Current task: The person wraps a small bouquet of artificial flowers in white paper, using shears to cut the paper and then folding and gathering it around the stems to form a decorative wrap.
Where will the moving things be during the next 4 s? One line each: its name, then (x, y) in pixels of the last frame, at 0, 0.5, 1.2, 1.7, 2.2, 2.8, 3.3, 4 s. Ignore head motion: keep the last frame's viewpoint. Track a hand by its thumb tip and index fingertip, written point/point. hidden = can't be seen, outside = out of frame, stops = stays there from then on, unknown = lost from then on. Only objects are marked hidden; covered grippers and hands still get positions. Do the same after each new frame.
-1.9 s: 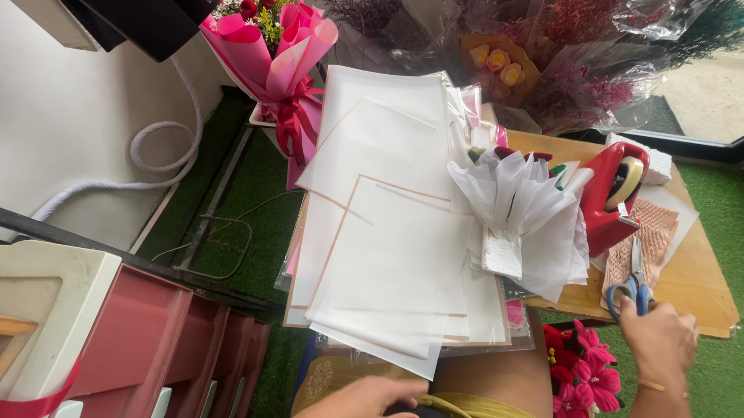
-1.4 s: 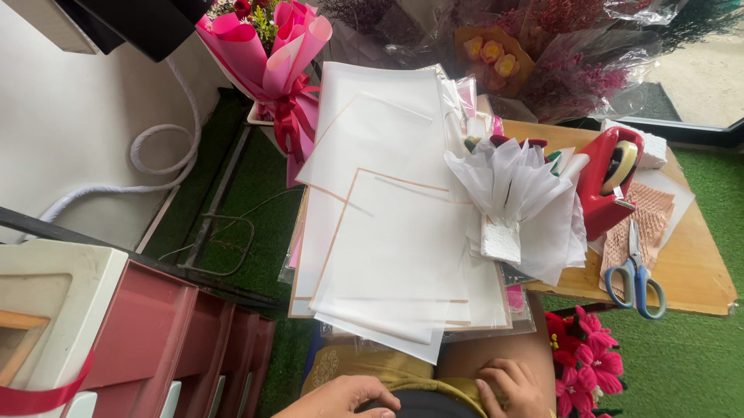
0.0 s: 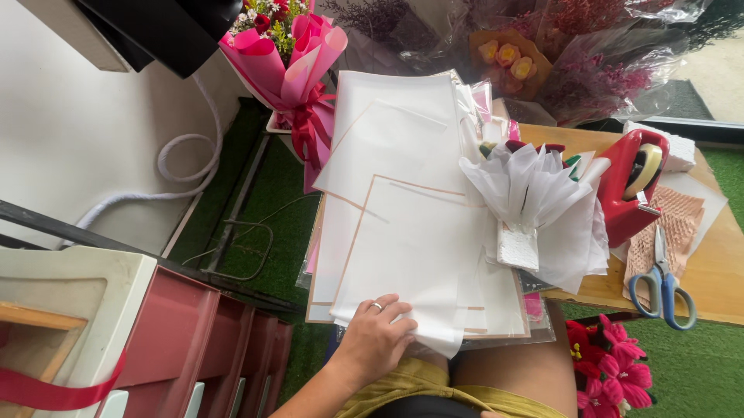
plain white wrapping paper sheet: (401, 309) (403, 312) (415, 269) (368, 265) (394, 280) (441, 257) (431, 292) (455, 303)
white paper sheet with rose-gold border: (407, 253) (407, 253) (412, 230) (372, 235) (349, 241) (409, 203) stops
left hand: (409, 338)/(408, 333) (397, 351)/(416, 327) (390, 277)/(385, 274) (318, 255)/(315, 253) (353, 255)/(354, 252) (407, 246)/(405, 244) (366, 277)/(370, 270) (424, 264)/(418, 255)

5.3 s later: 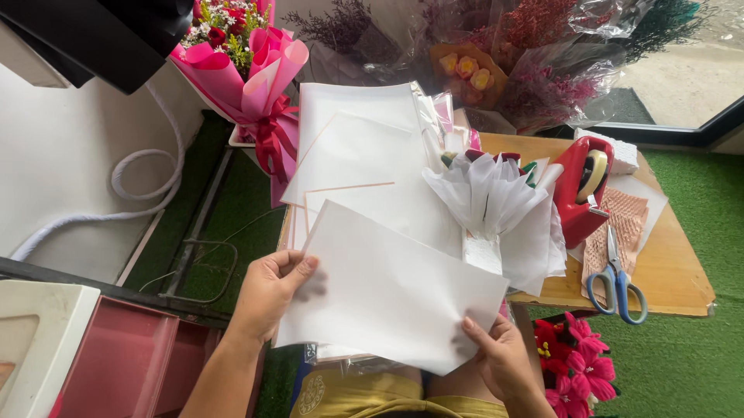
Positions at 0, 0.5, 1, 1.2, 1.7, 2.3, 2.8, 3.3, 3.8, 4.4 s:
plain white wrapping paper sheet: (389, 290) (438, 315) (438, 316) (445, 320) (454, 337) (460, 335) (442, 343) (452, 346) (441, 343) (442, 346)
left hand: (317, 260)/(320, 264) (349, 290)/(350, 284) (349, 290)/(349, 264) (392, 323)/(339, 260) (393, 335)/(403, 339) (406, 356)/(435, 334) (412, 361)/(439, 368) (418, 352)/(442, 357) (400, 340)/(425, 341) (414, 348)/(371, 289)
right hand: (467, 323)/(466, 307) (510, 313)/(513, 317) (510, 319)/(502, 318) (519, 336)/(513, 321) (520, 343)/(512, 329) (501, 316)/(502, 311) (458, 325)/(450, 302) (470, 342)/(453, 312) (469, 341)/(467, 317) (467, 369)/(465, 346)

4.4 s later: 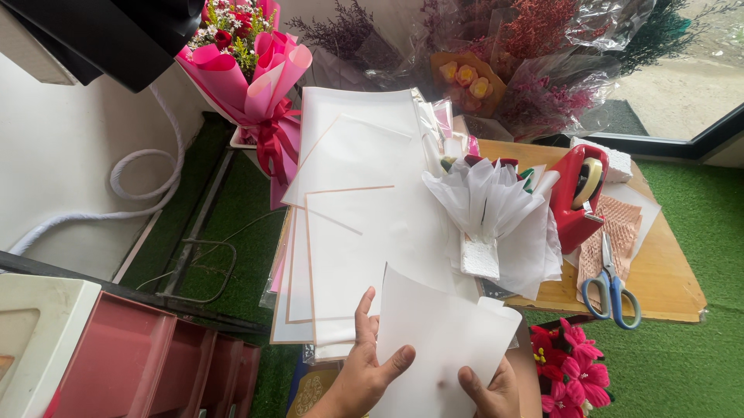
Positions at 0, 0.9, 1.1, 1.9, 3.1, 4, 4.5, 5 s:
plain white wrapping paper sheet: (439, 346) (446, 351) (450, 352) (450, 342) (448, 331) (467, 308) (464, 307) (423, 309)
left hand: (412, 347)/(370, 289) (428, 360)/(429, 324) (423, 357)/(419, 345) (400, 325)/(384, 331) (400, 328)/(369, 278) (457, 342)/(477, 326) (468, 353)/(489, 343) (452, 345)/(470, 334)
right hand: (464, 370)/(462, 347) (458, 357)/(460, 333) (472, 357)/(473, 332) (512, 349)/(505, 329) (505, 326)/(503, 311) (477, 325)/(476, 307) (488, 337)/(487, 303) (473, 339)/(475, 316)

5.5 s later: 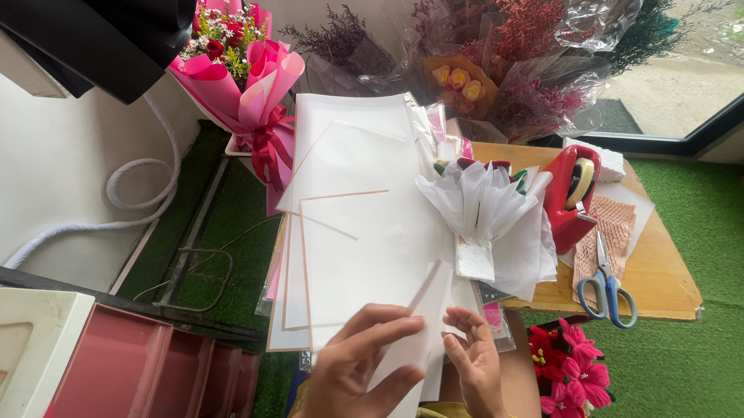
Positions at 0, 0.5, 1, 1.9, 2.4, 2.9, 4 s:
plain white wrapping paper sheet: (416, 337) (393, 312) (435, 318) (441, 322) (449, 322) (468, 303) (481, 292)
left hand: (419, 371)/(419, 324) (295, 307)/(308, 284) (408, 352)/(408, 294) (431, 337)/(424, 320) (437, 338)/(423, 301) (451, 305)/(437, 277) (466, 293)/(458, 282)
right hand: (448, 338)/(455, 311) (471, 314)/(471, 310) (453, 357)/(438, 323) (468, 343)/(462, 306) (490, 354)/(462, 305) (475, 333)/(477, 301) (476, 311)/(475, 309)

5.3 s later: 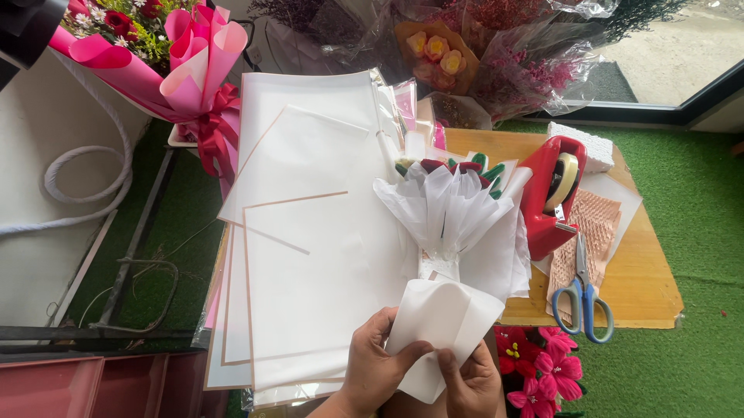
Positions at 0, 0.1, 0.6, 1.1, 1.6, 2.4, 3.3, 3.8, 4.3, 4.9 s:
plain white wrapping paper sheet: (442, 330) (442, 329) (454, 297) (454, 242) (389, 285) (386, 266) (387, 248) (387, 232) (389, 230) (378, 237)
small white-wrapped bouquet of artificial flowers: (445, 214) (445, 214) (445, 214) (450, 199) (412, 231) (406, 223) (405, 215) (404, 206) (404, 202) (398, 210)
left hand: (432, 343)/(419, 319) (432, 345)/(419, 318) (444, 311)/(437, 301) (435, 249)/(427, 248) (366, 288)/(357, 285) (394, 297)/(338, 262) (391, 304)/(334, 243) (403, 288)/(334, 222) (392, 286)/(334, 214) (382, 304)/(328, 234)
right hand: (445, 354)/(450, 331) (446, 350)/(447, 332) (462, 308)/(461, 306) (458, 240)/(465, 249) (393, 298)/(398, 308) (388, 284)/(408, 305) (401, 267)/(424, 277) (407, 247)/(425, 242) (410, 234)/(434, 221) (373, 253)/(405, 245)

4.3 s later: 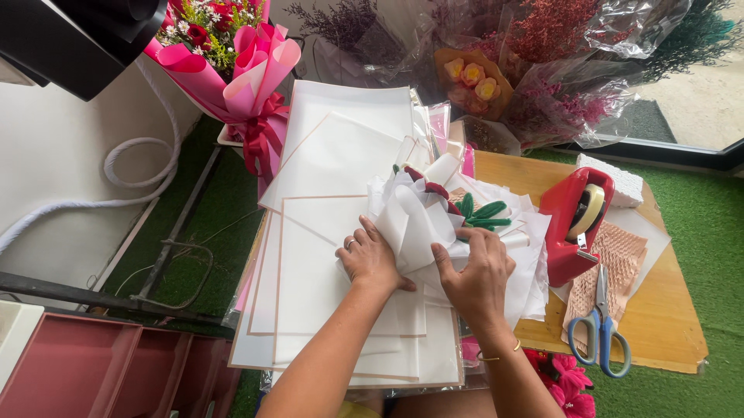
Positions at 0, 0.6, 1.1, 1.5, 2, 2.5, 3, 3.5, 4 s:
plain white wrapping paper sheet: (413, 238) (402, 244) (387, 259) (388, 246) (406, 252) (394, 264) (394, 267) (384, 277) (388, 287)
small white-wrapped bouquet of artificial flowers: (430, 214) (422, 221) (412, 227) (414, 220) (425, 230) (427, 222) (415, 227) (418, 222) (410, 246)
left hand: (410, 292)/(362, 218) (399, 309)/(355, 237) (397, 323)/(347, 242) (396, 307)/(350, 250) (404, 299)/(363, 267) (372, 267)/(355, 271) (357, 267)/(339, 263) (368, 280)/(344, 264) (361, 288)/(335, 263)
right hand: (433, 243)/(457, 234) (397, 256)/(427, 254) (402, 249)/(411, 250) (412, 226)/(413, 227) (475, 234)/(476, 225) (407, 248)/(415, 257) (469, 279)/(466, 277) (399, 254)/(411, 257) (370, 228)/(374, 232)

